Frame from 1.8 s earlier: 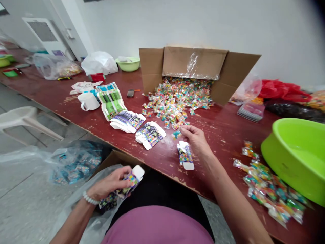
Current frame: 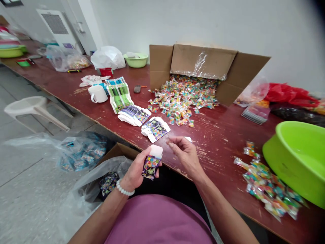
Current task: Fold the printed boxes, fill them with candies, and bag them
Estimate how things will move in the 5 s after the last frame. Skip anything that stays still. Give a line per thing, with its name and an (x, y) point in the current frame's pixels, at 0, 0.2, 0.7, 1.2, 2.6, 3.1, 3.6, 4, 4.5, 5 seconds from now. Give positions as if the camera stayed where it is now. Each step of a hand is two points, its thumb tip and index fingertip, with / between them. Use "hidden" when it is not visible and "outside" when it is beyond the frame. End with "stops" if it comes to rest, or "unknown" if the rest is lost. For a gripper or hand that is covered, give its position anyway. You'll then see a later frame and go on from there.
purple printed candy box: (188, 140) (188, 140) (188, 140) (188, 140) (186, 149) (152, 163) (152, 172) (154, 167) (157, 162) (157, 167)
left hand: (152, 148)/(162, 153) (157, 151)/(162, 148) (154, 148)/(162, 149) (152, 147)/(165, 152) (114, 160)/(114, 158) (152, 156)/(160, 158) (159, 182)/(164, 175) (166, 175)/(164, 173) (160, 162)/(152, 150) (158, 162)/(154, 152)
right hand: (166, 147)/(166, 144) (160, 153)/(159, 150) (158, 159)/(156, 160) (156, 156)/(156, 160) (176, 168)/(185, 147) (150, 185)/(143, 178) (162, 166)/(156, 161) (161, 162)/(159, 161) (160, 156)/(165, 145) (161, 156)/(161, 153)

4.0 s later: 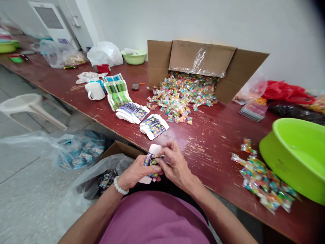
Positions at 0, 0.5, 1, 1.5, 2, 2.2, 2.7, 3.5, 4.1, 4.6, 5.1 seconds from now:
purple printed candy box: (152, 163) (154, 159) (154, 163) (153, 168) (152, 169) (152, 169) (150, 168) (150, 164) (149, 162) (148, 170) (147, 168)
orange-yellow wrapped candy: (189, 121) (189, 121) (189, 121) (189, 121) (189, 121) (189, 121) (189, 121) (187, 126) (154, 155) hidden hidden
left hand: (164, 171)/(162, 169) (157, 159)/(150, 147) (156, 159)/(152, 149) (154, 157)/(152, 154) (150, 150)/(160, 152) (150, 150)/(163, 155) (150, 149)/(160, 155) unknown
right hand: (159, 159)/(157, 157) (158, 152)/(163, 142) (159, 153)/(159, 150) (157, 155)/(158, 153) (158, 156)/(159, 160) (154, 157)/(155, 157) (154, 162)/(150, 159) (186, 124)/(189, 124) (157, 154)/(158, 155) (153, 158)/(153, 152) (151, 159)/(153, 160)

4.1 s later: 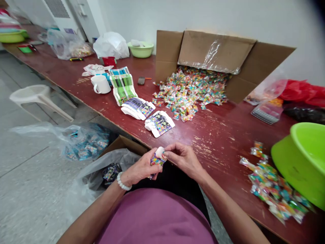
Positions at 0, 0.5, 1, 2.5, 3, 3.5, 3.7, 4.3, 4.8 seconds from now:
purple printed candy box: (156, 162) (156, 169) (154, 168) hidden hidden hidden hidden hidden hidden
purple printed candy box: hidden hidden hidden hidden (164, 126) (161, 155) (163, 156) (154, 150) (160, 153)
purple printed candy box: hidden hidden hidden hidden hidden hidden hidden (181, 156) (190, 151)
left hand: (165, 168)/(164, 159) (160, 153)/(166, 161) (156, 146)/(164, 152) (114, 157)/(115, 155) unknown
right hand: (164, 153)/(164, 154) (160, 157)/(159, 151) (158, 159)/(159, 159) (163, 127)/(171, 118) (173, 123)/(176, 126) (173, 139)/(175, 141) (176, 142)/(178, 145) (193, 145)/(194, 147) (172, 148)/(169, 143)

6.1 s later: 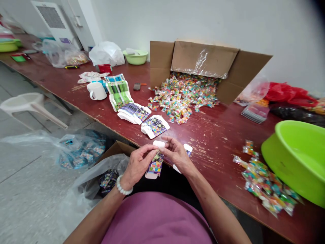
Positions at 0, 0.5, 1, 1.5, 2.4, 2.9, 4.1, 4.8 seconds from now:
purple printed candy box: (155, 163) (153, 165) (154, 163) (156, 155) (138, 177) (151, 160) (152, 167) (130, 166)
red-yellow wrapped candy: hidden hidden hidden hidden (185, 122) (165, 141) hidden hidden
left hand: (157, 151)/(158, 148) (153, 145)/(162, 151) (152, 142)/(162, 157) (154, 138)/(163, 148) (140, 176)/(141, 169) (155, 161)/(157, 155) (150, 147)/(162, 152) (132, 152)/(136, 150)
right hand: (159, 148)/(161, 145) (159, 151)/(157, 154) (158, 151)/(157, 154) (158, 145)/(158, 147) (187, 121)/(184, 119) (169, 135)/(168, 135) (155, 155)/(155, 156) (157, 178)/(158, 154)

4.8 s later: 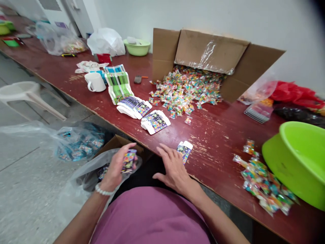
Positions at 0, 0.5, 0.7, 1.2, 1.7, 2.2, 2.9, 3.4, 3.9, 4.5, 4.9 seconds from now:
purple printed candy box: (184, 152) (163, 156) (155, 161) (157, 167) (158, 160) (152, 162) (149, 179) (145, 179) (138, 187) (124, 190) (141, 155)
red-orange wrapped candy: (188, 120) (188, 120) (188, 120) (188, 120) (188, 120) (188, 120) (188, 120) (188, 120) (188, 120) (175, 127) (163, 134)
left hand: (131, 148)/(135, 145) (160, 153)/(171, 162) (164, 161)/(168, 159) (167, 181)/(169, 171) (171, 164)/(167, 162) (156, 165)/(149, 144) (151, 161)/(155, 156) (142, 154)/(156, 147) (142, 159)/(153, 152) (126, 195)/(134, 180) (146, 157)/(149, 150)
right hand: (156, 174)/(158, 150) (161, 176)/(154, 167) (159, 179)/(158, 164) (164, 169)/(163, 164) (166, 153)/(165, 156) (160, 155)/(161, 148) (156, 158)/(156, 159) (149, 163)/(155, 164) (143, 170)/(144, 168) (187, 122)/(186, 122) (167, 132)/(166, 129)

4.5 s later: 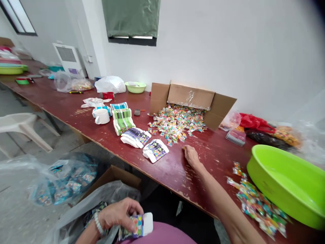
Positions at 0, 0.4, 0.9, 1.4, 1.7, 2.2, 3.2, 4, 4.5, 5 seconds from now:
purple printed candy box: (135, 226) (150, 183) (150, 186) (150, 191) (147, 193) (143, 197) hidden hidden hidden hidden
purple printed candy box: hidden hidden hidden hidden hidden hidden (158, 148) (161, 159) (162, 160) (165, 163)
red-orange wrapped candy: (176, 155) (167, 162) hidden hidden hidden hidden hidden hidden hidden hidden
left hand: (137, 233)/(141, 215) (156, 185)/(156, 177) (152, 171)/(159, 175) (150, 171)/(157, 178) (147, 167)/(158, 173) (149, 173)/(157, 174) (153, 155)/(154, 147) (167, 157)/(170, 160) (157, 149)/(171, 162) (167, 155)/(175, 165)
right hand: (184, 149)/(183, 149) (171, 159)/(169, 157) (166, 164)/(164, 161) (154, 177)/(154, 177) (151, 180)/(152, 181) (149, 190)/(145, 188) (162, 153)/(168, 148) (168, 146)/(170, 148) (172, 150)/(174, 153) (181, 155)/(182, 158)

